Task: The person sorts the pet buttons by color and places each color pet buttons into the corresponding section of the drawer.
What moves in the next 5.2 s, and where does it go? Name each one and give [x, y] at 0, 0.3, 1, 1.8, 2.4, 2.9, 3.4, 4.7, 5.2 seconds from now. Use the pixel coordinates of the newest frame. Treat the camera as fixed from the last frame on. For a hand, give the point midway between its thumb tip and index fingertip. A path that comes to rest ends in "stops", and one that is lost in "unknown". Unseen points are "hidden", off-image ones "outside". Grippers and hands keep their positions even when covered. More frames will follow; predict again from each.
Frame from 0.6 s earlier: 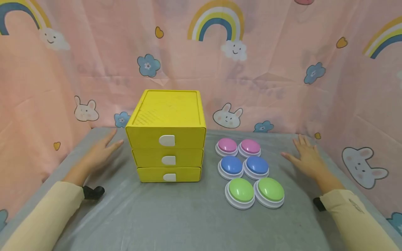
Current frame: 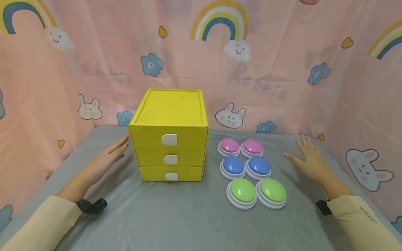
left hand: [135, 140] [136, 147] [145, 161] [149, 163] stops
right hand: [294, 146] [291, 144] [280, 143] [272, 144] [263, 144] [250, 146] [235, 155] [203, 153] [189, 149]

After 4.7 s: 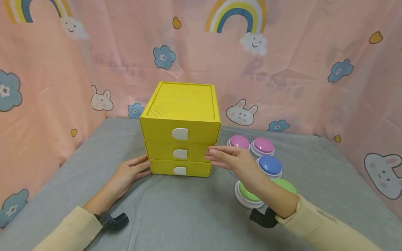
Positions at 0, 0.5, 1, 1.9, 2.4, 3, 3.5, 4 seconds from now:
yellow plastic drawer with white handle: [180, 130] [180, 130] [180, 130] [180, 130] [180, 130] [180, 134] [178, 142] [178, 147]
right hand: [214, 150] [200, 145] [194, 141] [189, 134] [189, 133] [189, 135] [188, 142] [187, 148]

